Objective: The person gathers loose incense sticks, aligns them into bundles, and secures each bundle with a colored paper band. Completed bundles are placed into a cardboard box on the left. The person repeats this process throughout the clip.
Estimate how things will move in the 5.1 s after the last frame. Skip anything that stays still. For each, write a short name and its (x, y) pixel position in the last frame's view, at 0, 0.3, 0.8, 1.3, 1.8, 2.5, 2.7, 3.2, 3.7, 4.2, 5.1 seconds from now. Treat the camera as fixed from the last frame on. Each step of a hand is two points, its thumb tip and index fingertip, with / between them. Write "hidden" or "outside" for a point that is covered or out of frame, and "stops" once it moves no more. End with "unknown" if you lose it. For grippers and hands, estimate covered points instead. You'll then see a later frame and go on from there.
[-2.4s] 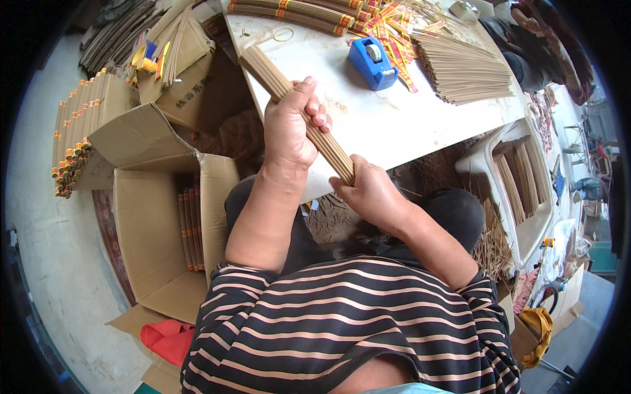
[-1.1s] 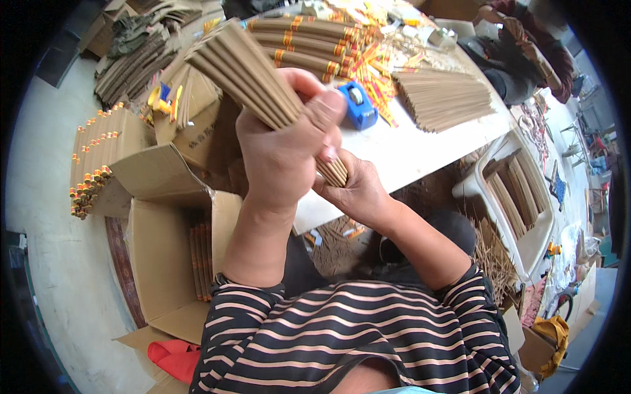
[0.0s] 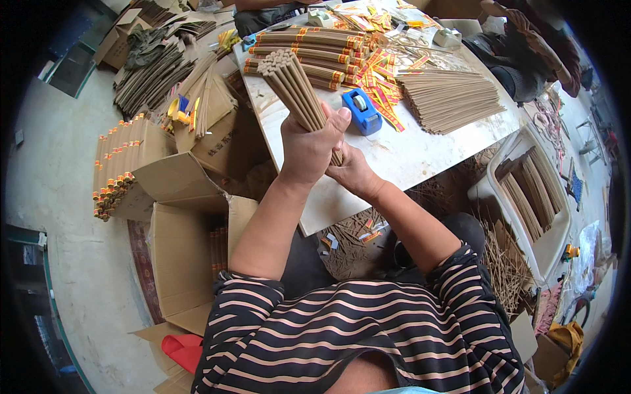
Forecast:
bundle of brown incense sticks: (311, 113) (306, 115) (284, 116) (275, 143) (307, 170) (324, 209) (322, 217) (344, 246) (369, 225) (409, 232) (387, 202)
left hand: (347, 114)/(333, 128) (344, 120)/(331, 133) (318, 106)/(306, 121) (280, 110)/(275, 127) (327, 130)/(310, 144) (359, 171)/(336, 185) (355, 185)/(330, 202) (378, 232)/(365, 238) (401, 232)/(381, 234) (421, 255)/(407, 246) (398, 230)/(382, 233)
right hand: (316, 165)/(321, 154) (318, 168)/(322, 160) (323, 177)/(329, 171) (343, 227)/(344, 192) (352, 295)/(332, 222) (357, 301)/(312, 275) (356, 307)/(311, 280) (362, 269)/(330, 215) (388, 234)/(438, 117) (443, 138)/(448, 154) (473, 57)/(469, 61)

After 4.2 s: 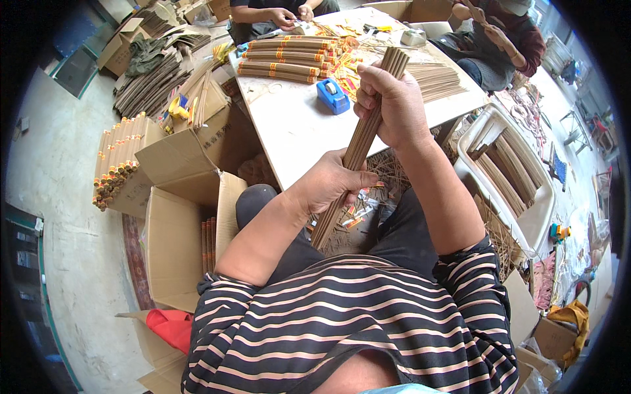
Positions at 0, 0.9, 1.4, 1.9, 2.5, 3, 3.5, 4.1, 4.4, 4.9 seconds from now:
bundle of brown incense sticks: (360, 148) (351, 151) (296, 120) (293, 116) (293, 95) (302, 110) (315, 142) (324, 136) stops
red and yellow paper band: hidden hidden (365, 109) (369, 112) (340, 122) (334, 116) (313, 145) (329, 153) (323, 152) (322, 152)
left hand: (379, 178)/(367, 175) (362, 173)/(349, 178) (315, 134)/(308, 142) (310, 128)/(303, 135) (312, 106)/(310, 109) (320, 120)/(314, 125) (321, 159)/(324, 155) (311, 141)/(326, 159) stops
right hand: (364, 68)/(372, 80) (401, 30)/(400, 36) (358, 97)/(368, 95) (357, 105)/(364, 102) (331, 114)/(333, 118) (326, 112)/(328, 116) (312, 144)/(319, 148) (319, 149)/(333, 157) stops

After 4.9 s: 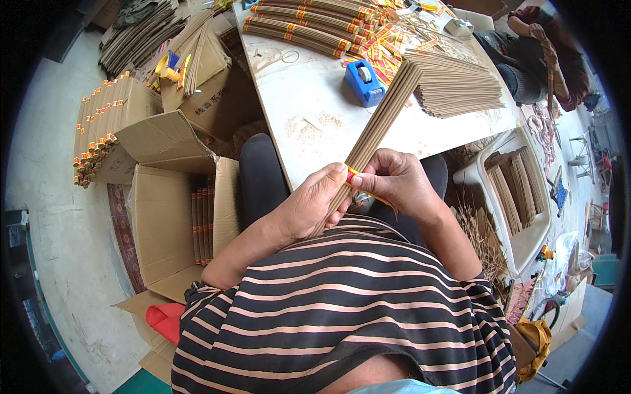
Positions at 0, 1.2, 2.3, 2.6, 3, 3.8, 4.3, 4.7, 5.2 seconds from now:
bundle of brown incense sticks: (360, 158) (356, 150) (389, 182) (385, 170) (380, 165) (374, 164) (366, 155) (367, 152) (370, 160)
red and yellow paper band: (355, 178) (349, 165) (372, 200) (369, 184) (367, 168) (361, 181) (359, 162) (360, 161) (359, 173)
left hand: (337, 163)/(354, 188) (344, 167)/(338, 142) (364, 190)/(378, 196) (365, 177)/(376, 189) (368, 174)/(369, 168) (355, 186)/(360, 146) (345, 174)/(352, 138) (348, 177)/(355, 136) (369, 194)/(369, 152)
right hand: (352, 177)/(365, 183) (353, 173)/(345, 168) (373, 209)/(365, 180) (375, 184)/(368, 168) (372, 169)/(371, 170) (370, 156)/(368, 164) (360, 160)/(365, 153) (362, 167)/(366, 148) (368, 176)/(371, 147)

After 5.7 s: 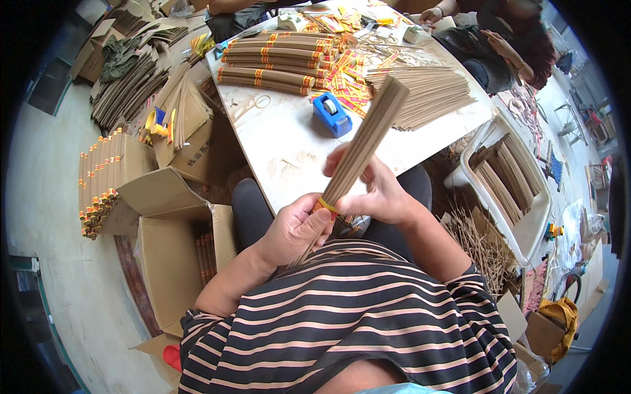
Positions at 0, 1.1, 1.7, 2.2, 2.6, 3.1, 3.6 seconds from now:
bundle of brown incense sticks: (338, 187) (304, 124) (321, 101) (321, 101) (321, 104) (318, 132) (321, 150)
red and yellow paper band: (326, 207) (302, 134) (324, 94) (325, 94) (323, 94) (317, 133) (321, 151)
piece of clear tape: hidden hidden hidden (347, 128) (349, 137) (332, 139) (327, 155)
left hand: (328, 210)/(338, 210) (303, 130)/(311, 139) (327, 92)/(329, 99) (329, 91)/(331, 101) (327, 92)/(328, 100) (328, 138)/(330, 139) (336, 162)/(336, 158)
right hand: (342, 202)/(332, 159) (345, 112)/(350, 116) (343, 122)/(346, 124) (349, 130)/(352, 136) (353, 131)/(354, 136) (335, 144)/(338, 149) (330, 160)/(334, 162)

